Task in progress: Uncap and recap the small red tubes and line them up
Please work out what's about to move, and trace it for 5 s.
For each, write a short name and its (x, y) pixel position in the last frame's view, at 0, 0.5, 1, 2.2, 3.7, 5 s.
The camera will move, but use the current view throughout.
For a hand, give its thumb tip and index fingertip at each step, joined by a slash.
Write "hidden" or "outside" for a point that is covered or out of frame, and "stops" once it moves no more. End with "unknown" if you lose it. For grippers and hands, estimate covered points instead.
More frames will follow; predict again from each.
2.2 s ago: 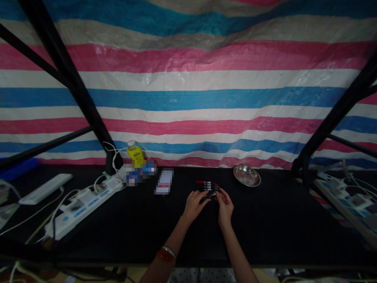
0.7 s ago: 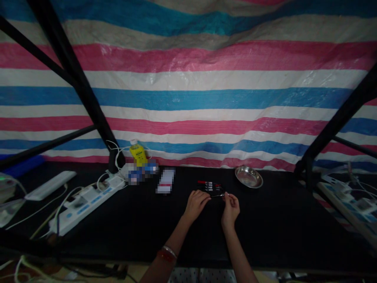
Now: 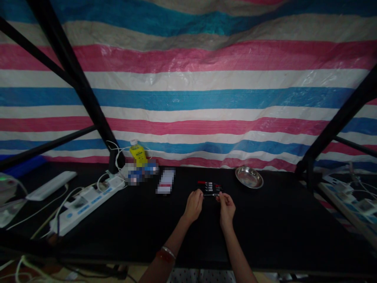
left hand: (202, 194)/(204, 198) (197, 189)/(200, 194) (196, 193)/(198, 196) (198, 196)/(197, 197) (206, 196)/(208, 192) (205, 193)/(208, 189)

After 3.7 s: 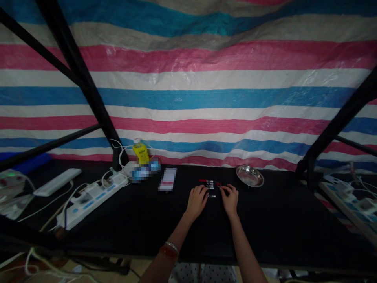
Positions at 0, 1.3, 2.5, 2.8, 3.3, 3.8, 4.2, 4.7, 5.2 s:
right hand: (222, 189)/(221, 188) (225, 191)/(222, 187) (227, 190)/(226, 190) (234, 187)/(235, 184) (219, 188)/(220, 187) (219, 188)/(220, 187) (217, 189)/(218, 188) (213, 191)/(213, 187) (223, 188)/(225, 185)

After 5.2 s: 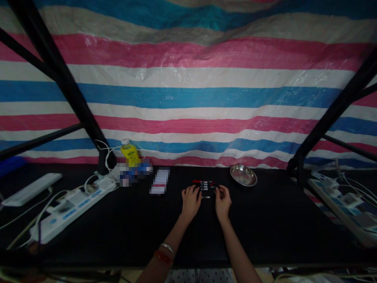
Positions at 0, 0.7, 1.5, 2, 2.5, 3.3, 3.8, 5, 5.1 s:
left hand: (200, 192)/(201, 188) (198, 193)/(200, 190) (197, 193)/(200, 188) (201, 194)/(204, 189) (203, 195)/(205, 189) (203, 195)/(206, 189) (200, 193)/(201, 189) (191, 187)/(194, 189) (190, 187)/(192, 188)
right hand: (218, 189)/(219, 186) (213, 190)/(214, 187) (211, 189)/(212, 186) (217, 188)/(220, 185) (216, 188)/(218, 185) (209, 191)/(210, 187) (214, 189)/(215, 188) (211, 189)/(211, 190) (210, 190)/(210, 191)

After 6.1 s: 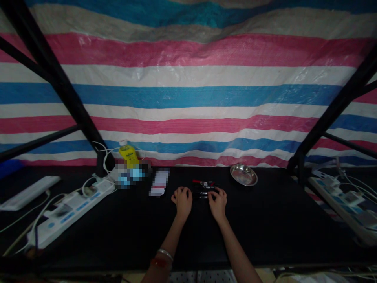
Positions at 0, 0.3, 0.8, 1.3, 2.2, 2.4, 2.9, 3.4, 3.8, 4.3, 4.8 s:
left hand: (188, 192)/(190, 191) (189, 192)/(190, 191) (189, 192)/(190, 191) (190, 191)/(191, 190) (199, 194)/(200, 191) (199, 194)/(200, 191) (200, 198)/(204, 190) stops
right hand: (210, 193)/(208, 193) (210, 193)/(208, 193) (219, 194)/(218, 189) (216, 191)/(214, 187) (217, 193)/(216, 193) (217, 191)/(215, 191) (201, 196)/(199, 198) (200, 196)/(202, 196) (210, 189)/(209, 189) (207, 192)/(208, 193) (202, 196)/(202, 191)

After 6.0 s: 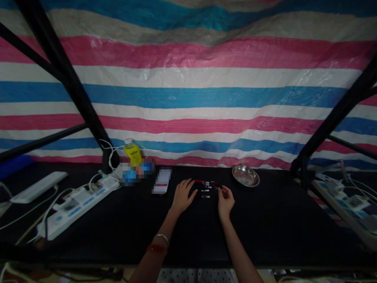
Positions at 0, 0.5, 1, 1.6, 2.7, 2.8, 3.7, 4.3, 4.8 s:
right hand: (220, 188)/(222, 187) (215, 185)/(216, 183) (213, 186)/(215, 185) (210, 188)/(210, 182) (208, 186)/(209, 184) (209, 186)/(209, 184) (208, 187)/(207, 185) (211, 188)/(208, 186) (213, 189)/(210, 186)

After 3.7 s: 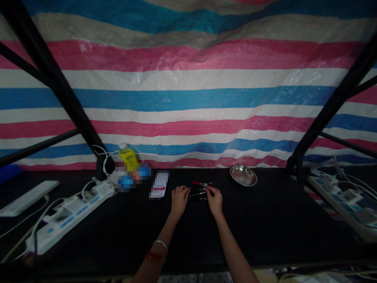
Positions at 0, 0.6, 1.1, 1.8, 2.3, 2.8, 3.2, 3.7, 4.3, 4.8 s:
left hand: (189, 190)/(191, 190) (193, 193)/(193, 189) (194, 193)/(194, 190) (193, 191)/(193, 188) (193, 191)/(193, 189) (194, 193)/(194, 185) (195, 195)/(197, 191) (195, 195)/(197, 190) (196, 196)/(199, 192) (197, 197)/(199, 193)
right hand: (207, 189)/(206, 186) (209, 189)/(207, 187) (212, 190)/(209, 187) (216, 189)/(216, 185) (217, 188)/(216, 189) (211, 189)/(210, 188) (200, 193)/(199, 192) (201, 193)/(199, 189) (204, 189)/(205, 188) (204, 190)/(205, 189)

